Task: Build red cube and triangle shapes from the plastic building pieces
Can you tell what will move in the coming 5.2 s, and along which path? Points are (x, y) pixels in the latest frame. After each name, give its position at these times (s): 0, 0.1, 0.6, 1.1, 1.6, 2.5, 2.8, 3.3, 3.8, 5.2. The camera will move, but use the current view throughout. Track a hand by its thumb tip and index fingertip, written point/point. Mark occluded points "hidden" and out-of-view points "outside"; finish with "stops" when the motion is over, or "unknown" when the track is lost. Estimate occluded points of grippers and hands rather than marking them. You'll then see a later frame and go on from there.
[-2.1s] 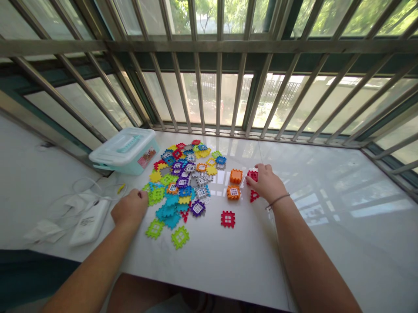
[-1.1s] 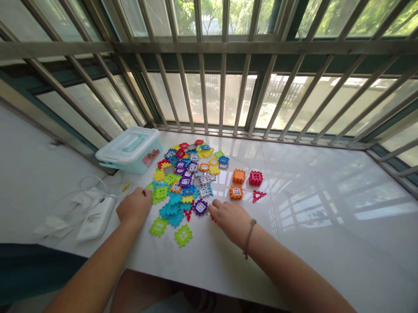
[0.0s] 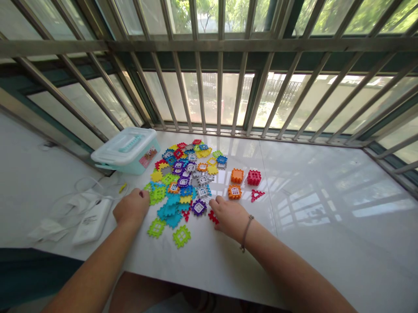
red square plastic tile: (214, 217) (213, 215) (214, 218) (213, 218) (213, 216) (257, 173) stops
right hand: (218, 226)/(213, 208) (217, 224)/(213, 208) (218, 227)/(214, 210) (216, 225)/(212, 209) (218, 218)/(213, 208) (253, 176)/(260, 169) (252, 177)/(258, 171) (252, 177)/(256, 172) (250, 177)/(256, 172) (193, 219)/(193, 198)

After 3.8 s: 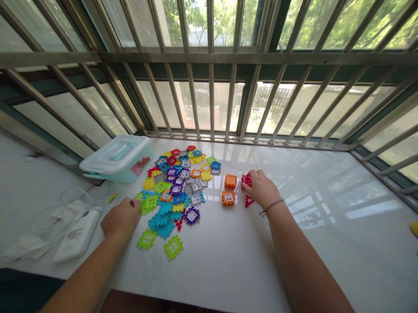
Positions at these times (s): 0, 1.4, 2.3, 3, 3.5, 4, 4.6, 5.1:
red square plastic tile: (153, 171) (153, 171) (153, 171) (153, 171) (156, 168) (158, 168) (164, 166) (164, 166)
left hand: (134, 200)/(133, 208) (134, 200)/(134, 207) (133, 200)/(135, 206) (146, 177)/(146, 181) (156, 176)/(157, 170) (164, 177)/(160, 166) (169, 173)/(159, 167) (171, 171)/(161, 167)
right hand: (244, 183)/(249, 178) (185, 229)/(186, 207) (254, 277)/(257, 254) (271, 281)/(268, 262) unknown

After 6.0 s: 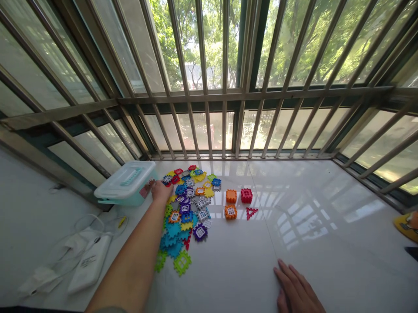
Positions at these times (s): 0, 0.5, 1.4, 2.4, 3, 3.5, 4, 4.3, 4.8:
red square plastic tile: (166, 183) (157, 188) hidden (265, 272) (259, 253) (250, 246) (251, 253) (268, 249) (267, 248)
red square plastic tile: hidden hidden hidden (250, 246) (250, 246) (250, 246) (251, 254) (269, 252) (267, 250)
left hand: (172, 186)/(162, 183) (164, 187)/(157, 184) unknown
right hand: (282, 292)/(275, 270) (280, 292)/(276, 270) (280, 290)/(276, 270) (267, 285)/(271, 264) (259, 261)/(267, 250) (250, 254)/(258, 241) (252, 263)/(257, 248) (265, 257)/(276, 249) (263, 255)/(277, 250)

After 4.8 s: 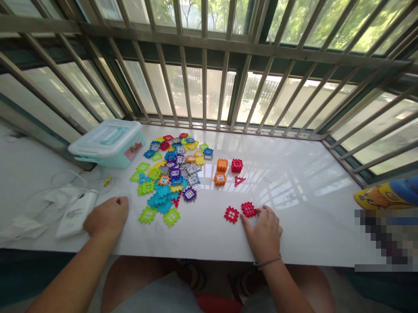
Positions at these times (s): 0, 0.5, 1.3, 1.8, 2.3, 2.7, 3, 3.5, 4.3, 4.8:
red square plastic tile: (248, 209) (246, 209) (232, 203) (232, 204) (240, 184) (246, 162) (241, 161) (238, 162) stops
red square plastic tile: (248, 210) (246, 211) (232, 205) stops
right hand: (244, 214)/(256, 211) (244, 214)/(254, 211) (231, 210)/(240, 207) (229, 210)/(234, 198) (237, 189)/(245, 179) (241, 165)/(250, 157) (238, 166)/(245, 157) (237, 167)/(242, 157) (235, 167)/(240, 158) (237, 167)/(238, 160)

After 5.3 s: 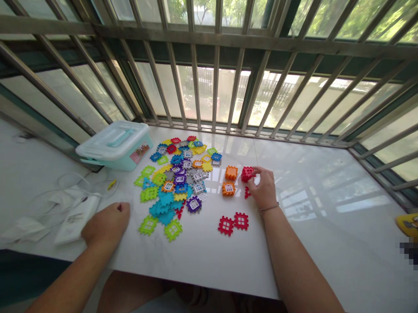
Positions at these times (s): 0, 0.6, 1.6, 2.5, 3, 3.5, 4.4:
red square plastic tile: (241, 221) (241, 221) (241, 221) (242, 217) (243, 216) (242, 217) (246, 209)
right hand: (252, 178)/(252, 169) (251, 178)/(251, 168) (250, 178)/(249, 173) (248, 223)/(246, 212) (240, 222)/(242, 212) (245, 224)/(247, 212) (245, 215)/(252, 202)

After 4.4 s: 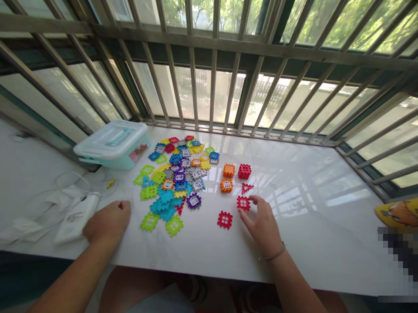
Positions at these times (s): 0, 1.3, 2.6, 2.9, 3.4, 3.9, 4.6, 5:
red square plastic tile: (244, 203) (246, 168) stops
red square plastic tile: (225, 220) (225, 220) (225, 220) (225, 220) (225, 220) (226, 214) (227, 209) (227, 208)
right hand: (243, 208)/(249, 196) (245, 172)/(250, 164) (244, 173)/(249, 165) (246, 171)/(250, 164) (233, 191)/(241, 192) (232, 209)/(229, 209) (226, 213)/(225, 201) (231, 219)/(228, 203)

